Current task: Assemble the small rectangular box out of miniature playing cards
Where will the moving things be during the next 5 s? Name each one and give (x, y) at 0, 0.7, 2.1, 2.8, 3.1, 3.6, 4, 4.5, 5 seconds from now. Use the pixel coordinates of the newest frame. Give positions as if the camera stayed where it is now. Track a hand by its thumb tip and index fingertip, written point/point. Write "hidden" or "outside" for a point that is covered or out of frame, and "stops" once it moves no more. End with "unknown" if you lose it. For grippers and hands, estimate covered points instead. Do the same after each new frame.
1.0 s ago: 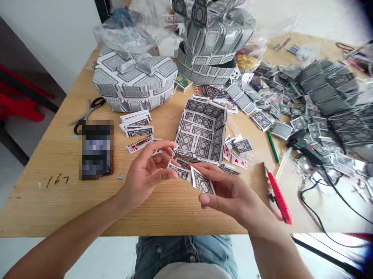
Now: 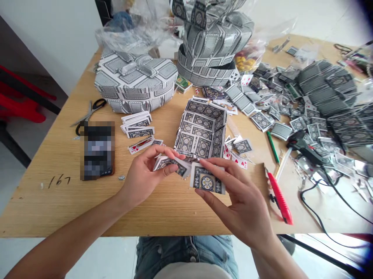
folded playing-card wall piece: (191, 171) (183, 167) (181, 164) (181, 164) (181, 161) (178, 157) (182, 157) (173, 166) (173, 158)
left hand: (181, 166)/(175, 159) (172, 163)/(161, 164) (175, 183)/(180, 164) (180, 165)/(180, 157) (178, 170)/(179, 155) (175, 164)/(174, 147) (172, 160)/(176, 147) (165, 159)/(173, 157) (154, 151)/(163, 141)
right hand: (200, 188)/(200, 162) (201, 178)/(189, 166) (189, 169)/(179, 162) (194, 171)/(182, 162) (193, 168)/(183, 162) (195, 165)/(184, 158) (201, 166)/(189, 159) (184, 169)/(179, 164) (189, 170)/(182, 161)

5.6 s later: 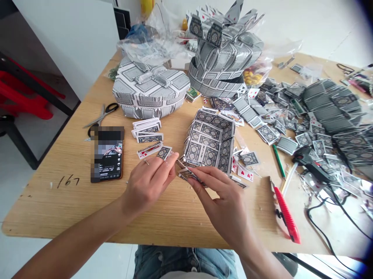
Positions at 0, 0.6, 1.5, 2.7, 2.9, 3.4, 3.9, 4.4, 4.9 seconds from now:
folded playing-card wall piece: (184, 168) (197, 154) (193, 156) (222, 152) (205, 143) (194, 143) (207, 143) (205, 152) (209, 148)
left hand: (169, 166)/(179, 153) (179, 167)/(185, 149) (181, 165)/(182, 153) (184, 161)/(184, 151) (188, 162)/(184, 148) (186, 156)/(185, 147) (205, 139)/(205, 125) (205, 143)/(200, 128) (203, 138)/(193, 137)
right hand: (194, 179)/(186, 168) (211, 153)/(204, 143) (195, 154)/(193, 151) (219, 151)/(214, 152) (203, 142)/(200, 144) (197, 141)/(195, 144) (202, 149)/(201, 149) (205, 145)/(200, 147) (222, 144)/(216, 139)

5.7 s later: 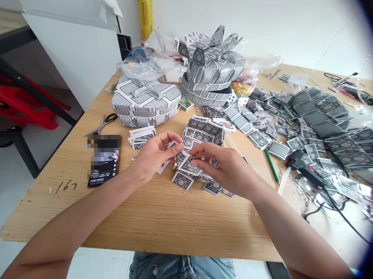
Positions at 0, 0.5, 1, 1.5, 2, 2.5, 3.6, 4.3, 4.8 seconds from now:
folded playing-card wall piece: (188, 159) (191, 155) (196, 148) (189, 151) (187, 152) (187, 159) (188, 157) (182, 159) (182, 160)
left hand: (188, 146)/(180, 144) (190, 167)/(194, 142) (183, 145)/(185, 142) (184, 147)/(187, 144) (189, 152)/(189, 150) (190, 156)/(185, 152) (177, 156)/(178, 149) (174, 165)/(177, 152) (175, 167)/(177, 153)
right hand: (192, 162)/(190, 157) (195, 157)/(194, 154) (214, 151)/(213, 147) (197, 157)/(195, 155) (194, 156)/(190, 160) (192, 161)/(189, 161) (193, 160)/(190, 156) (183, 158)/(181, 154) (183, 158)/(179, 149)

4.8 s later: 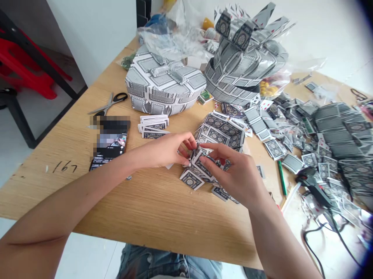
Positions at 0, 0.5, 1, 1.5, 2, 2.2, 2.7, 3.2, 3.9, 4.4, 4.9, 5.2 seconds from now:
left hand: (189, 165)/(194, 151) (192, 168)/(195, 151) (192, 167)/(194, 150) (192, 166)/(199, 153) (193, 164)/(200, 150) (196, 167)/(201, 151) (204, 167)/(203, 150) (204, 159)/(197, 143) (205, 159)/(203, 144) (205, 155)/(198, 147) (202, 153)/(199, 148) (186, 168)/(200, 149)
right hand: (203, 158)/(199, 147) (203, 161)/(197, 151) (202, 163)/(200, 158) (204, 163)/(195, 162) (210, 166)/(214, 179) (210, 168)/(215, 179) (206, 170)/(203, 175) (211, 153)/(200, 149) (205, 148)/(198, 148) (204, 146)/(201, 147) (205, 162)/(194, 154) (202, 164)/(193, 156)

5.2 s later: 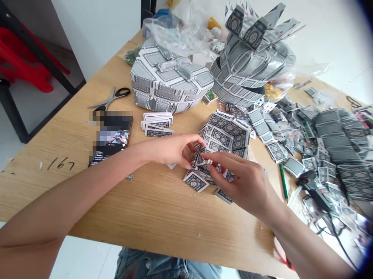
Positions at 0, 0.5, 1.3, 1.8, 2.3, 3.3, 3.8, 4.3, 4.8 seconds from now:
left hand: (192, 168)/(206, 150) (196, 168)/(205, 149) (204, 171)/(202, 155) (203, 159)/(202, 153) (201, 160)/(204, 151) (201, 162)/(206, 154) (205, 149)/(203, 150) (203, 148)/(205, 150) (201, 152)/(205, 153)
right hand: (210, 165)/(200, 157) (210, 165)/(200, 156) (203, 161)/(202, 155) (203, 159)/(204, 158) (207, 155)/(204, 150) (206, 157)/(207, 151) (209, 155)/(210, 151) (208, 153)/(209, 152) (207, 155)/(211, 155)

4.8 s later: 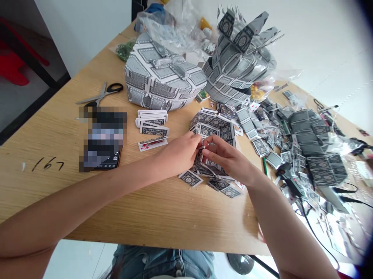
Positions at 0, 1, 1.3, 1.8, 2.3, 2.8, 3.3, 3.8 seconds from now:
folded playing-card wall piece: (201, 156) (202, 159) (203, 159) (207, 163) (214, 160) (208, 164) stops
left hand: (196, 148)/(200, 149) (197, 176)/(203, 148) (197, 175)/(203, 148) (199, 167)/(208, 154) (203, 156)/(217, 147) (171, 140)/(183, 135) (78, 174)/(86, 159) (119, 158)/(99, 132)
right hand: (203, 150)/(206, 150) (202, 150)/(204, 149) (207, 149)/(203, 147) (210, 170)/(208, 167) (215, 164)/(214, 167) (211, 170)/(210, 166) unknown

